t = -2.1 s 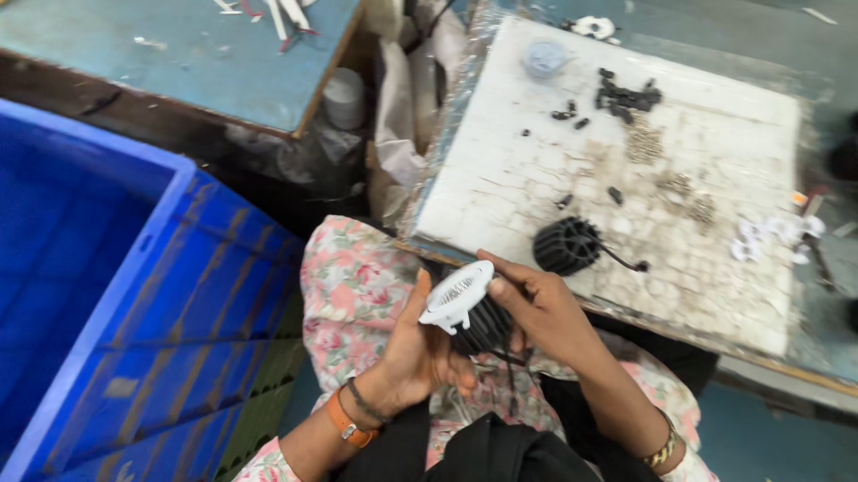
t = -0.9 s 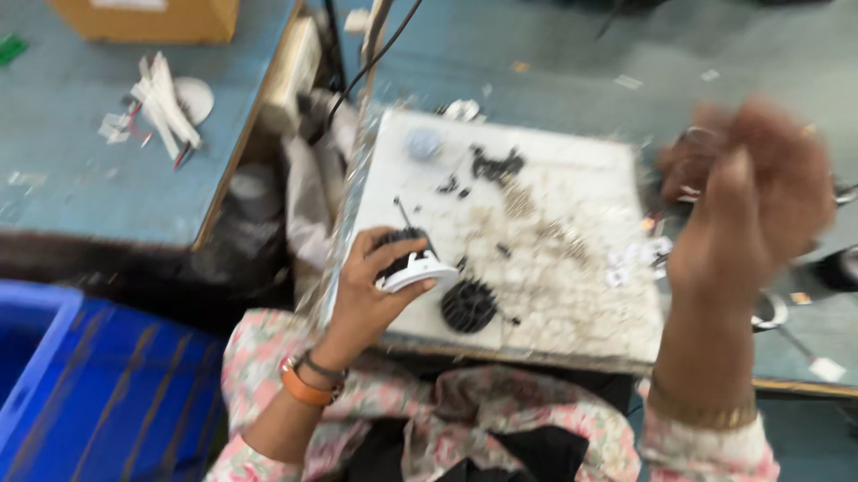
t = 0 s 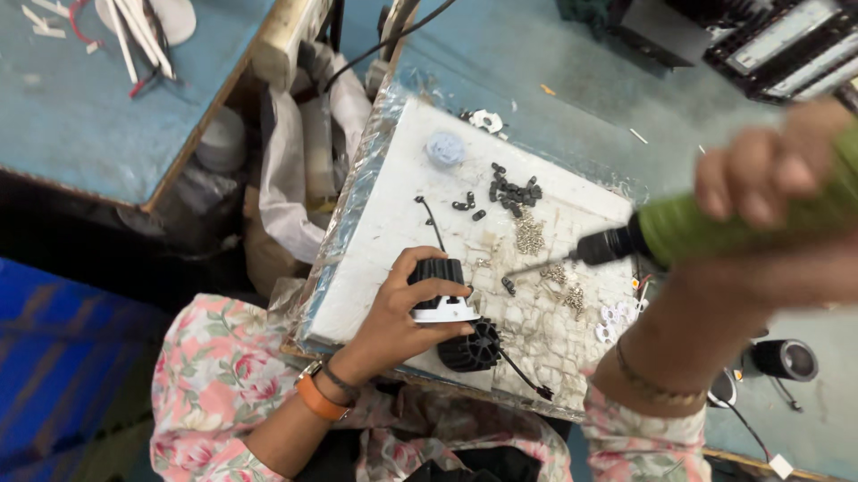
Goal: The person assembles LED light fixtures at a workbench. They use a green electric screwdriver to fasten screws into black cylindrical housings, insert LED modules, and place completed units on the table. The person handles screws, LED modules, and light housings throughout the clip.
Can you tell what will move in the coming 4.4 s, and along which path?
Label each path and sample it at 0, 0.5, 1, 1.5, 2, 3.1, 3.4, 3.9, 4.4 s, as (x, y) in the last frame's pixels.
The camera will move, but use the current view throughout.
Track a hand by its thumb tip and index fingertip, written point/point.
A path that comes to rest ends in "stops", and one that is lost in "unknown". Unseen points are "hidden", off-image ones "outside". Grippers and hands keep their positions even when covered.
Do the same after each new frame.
green electric screwdriver: (751, 214) (685, 314) (698, 309) (708, 315) (710, 318) (687, 278) (775, 288) (750, 285) (695, 291)
left hand: (468, 335)/(465, 295) (475, 326)/(471, 293) (476, 325)/(470, 291) (475, 325)/(470, 292) (475, 323)/(467, 291) (475, 319)/(469, 289) (450, 321)/(462, 267) (424, 307)/(425, 307) (455, 330)/(459, 294)
right hand: outside/(809, 182) (777, 336)/(768, 339) outside/(763, 335) outside/(745, 349) outside/(773, 306) outside/(773, 225) outside/(851, 266) outside/(783, 296) (796, 303)/(760, 311)

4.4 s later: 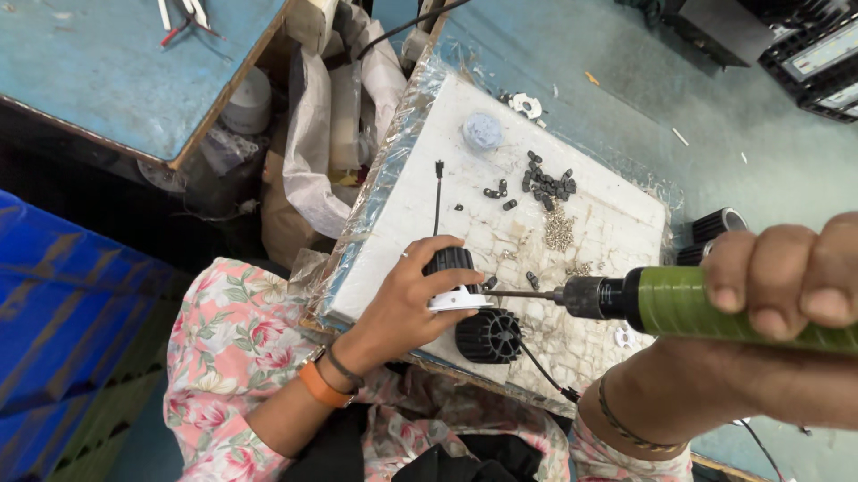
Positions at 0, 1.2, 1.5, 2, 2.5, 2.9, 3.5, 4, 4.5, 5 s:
black finned LED housing with wire: (449, 269) (469, 274) (468, 273) (469, 270) (464, 265) (444, 245) (467, 280) (469, 281) (470, 288) (465, 294)
white trim ring: (459, 301) (481, 310) (480, 309) (481, 306) (478, 298) (466, 277) (469, 282) (468, 285) (471, 296) (466, 299)
silver reflector cone: hidden hidden hidden hidden hidden (464, 275) (464, 280) (467, 283) (468, 294) (463, 297)
green electric screwdriver: (744, 305) (660, 342) (671, 350) (636, 327) (664, 278) outside outside stops
left hand: (473, 316)/(482, 280) (474, 317)/(491, 293) (480, 319)/(488, 295) (470, 310)/(487, 292) (476, 312)/(485, 281) (480, 287)/(472, 234) (414, 214)/(468, 228) (419, 226)/(467, 225) (417, 245)/(455, 230) (413, 243)/(438, 224)
right hand: (849, 330)/(807, 333) outside/(778, 354) outside/(784, 362) (822, 390)/(761, 379) outside/(773, 318) outside (548, 247)/(499, 203) (533, 247)/(504, 209) (544, 269)/(526, 219) (538, 278)/(517, 229)

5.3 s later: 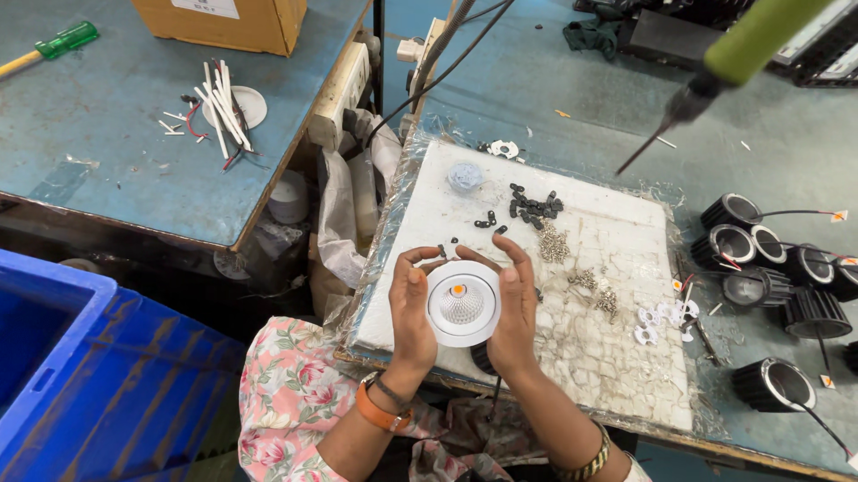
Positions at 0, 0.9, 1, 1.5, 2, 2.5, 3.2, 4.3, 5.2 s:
black finned LED housing with wire: (463, 301) (480, 309) (479, 307) (466, 295) (438, 297) (443, 281) (442, 279) (441, 284) (445, 278)
white trim ring: (464, 304) (481, 350) (480, 350) (466, 335) (449, 312) (448, 301) (446, 305) (445, 311) (446, 299)
green electric screwdriver: (757, 33) (757, 33) (757, 33) (757, 33) (748, 18) (664, 58) (579, 244) (548, 265) (602, 215)
left hand: (413, 271)/(436, 254) (476, 328)/(470, 282) (477, 329)/(472, 286) (459, 309)/(479, 296) (448, 336)/(449, 295) (440, 319)/(455, 275) (441, 313)/(461, 270) (442, 317)/(462, 273) (457, 310)/(462, 268)
right hand: (512, 269)/(493, 240) (579, 311)/(540, 238) (579, 317)/(542, 239) (614, 301)/(589, 235) outside outside (745, 315)/(603, 228) (649, 297)/(545, 267) (801, 245)/(650, 188)

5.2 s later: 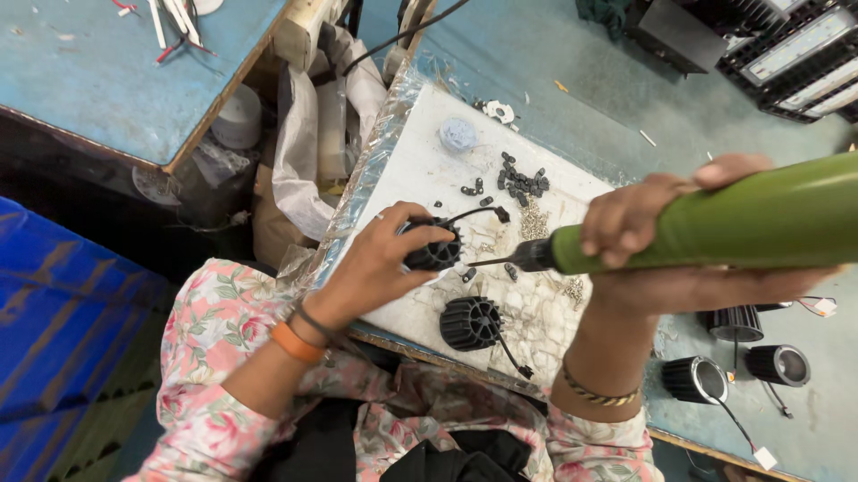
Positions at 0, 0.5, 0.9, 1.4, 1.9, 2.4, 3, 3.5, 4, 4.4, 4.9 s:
black finned LED housing with wire: (432, 245) (447, 251) (447, 251) (447, 241) (485, 259) (434, 242) (441, 243) (442, 245) (447, 252) (474, 259) (539, 237)
white trim ring: (426, 266) (435, 262) (435, 262) (430, 245) (453, 267) (421, 264) (423, 263) (421, 265) (420, 266) (423, 265) (418, 251)
green electric screwdriver: (711, 228) (814, 150) (780, 100) outside outside (696, 206) (678, 210) (678, 249) (707, 217) (847, 178) (830, 136)
left hand: (434, 279)/(450, 236) (446, 180)/(455, 168) (466, 213)/(471, 215) (372, 228)/(417, 202) (446, 243)/(442, 224) (448, 210)/(450, 227) (452, 211)/(452, 228) (453, 215)/(453, 231) (450, 215)/(451, 231) (442, 267)/(455, 211) (480, 237)/(500, 204)
right hand: (830, 281)/(699, 193) (847, 192)/(720, 127) (767, 138)/(677, 76) (822, 177)/(695, 106) outside/(742, 158) (734, 278)/(620, 172) (682, 274)/(593, 187) (676, 305)/(571, 228) (696, 265)/(586, 189) (828, 225)/(699, 144) (796, 155)/(760, 95)

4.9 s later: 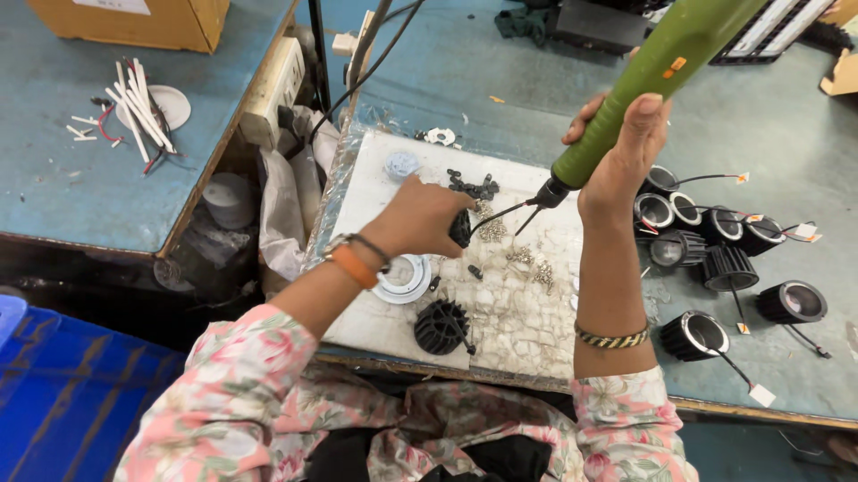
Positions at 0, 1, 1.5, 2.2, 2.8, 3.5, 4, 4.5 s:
black finned LED housing with wire: (454, 228) (463, 227) (510, 235) (512, 220) (491, 222) (421, 213) (399, 274) (398, 222)
silver reflector cone: hidden (461, 228) (508, 241) (493, 228) (469, 226) (512, 282) (542, 311) (542, 311)
green electric screwdriver: (643, 83) (711, 89) (789, 9) outside outside outside outside outside
left hand: (450, 248)/(461, 214) (498, 221)/(476, 224) (522, 197)/(517, 219) (465, 180)/(479, 185) (442, 174)/(459, 185) (427, 254)/(413, 168) (418, 320)/(396, 227) (417, 260)/(396, 191)
right hand: (656, 102)/(629, 62) (715, 115)/(647, 105) (730, 85)/(738, 44) (500, 252)/(532, 220) (488, 260)/(514, 233) (506, 293)/(518, 256) outside outside

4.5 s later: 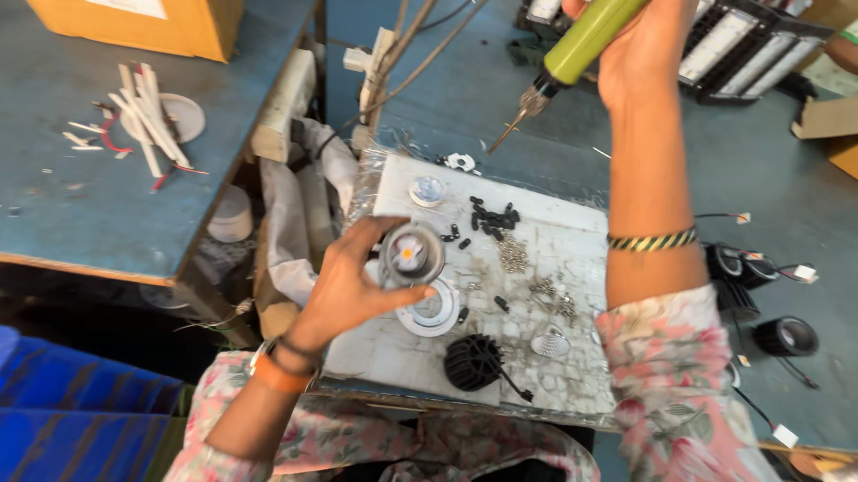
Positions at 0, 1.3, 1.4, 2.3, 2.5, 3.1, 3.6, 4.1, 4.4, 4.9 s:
black finned LED housing with wire: (410, 254) (468, 255) (469, 257) (468, 255) (468, 255) (476, 261) (472, 259) (468, 258) (466, 255) (453, 257)
green electric screwdriver: (594, 29) (633, 167) (636, 178) (647, 168) (646, 163) (684, 210) (696, 225) (626, 198) (625, 181) (609, 178)
left hand: (428, 293)/(406, 221) (475, 286)/(481, 231) (473, 286)/(480, 233) (471, 284)/(482, 233) (472, 285)/(481, 234) (490, 261)/(491, 251) (502, 267)/(511, 261) (462, 293)/(476, 230) (463, 290)/(479, 227) (464, 287)/(473, 243)
right hand: outside (687, 192)/(616, 135) (682, 202)/(607, 145) (672, 207)/(591, 155) (686, 201)/(600, 147) (788, 246)/(707, 168) (805, 262)/(700, 212) (711, 227)/(612, 161) (669, 205)/(593, 153) (577, 199)/(515, 154)

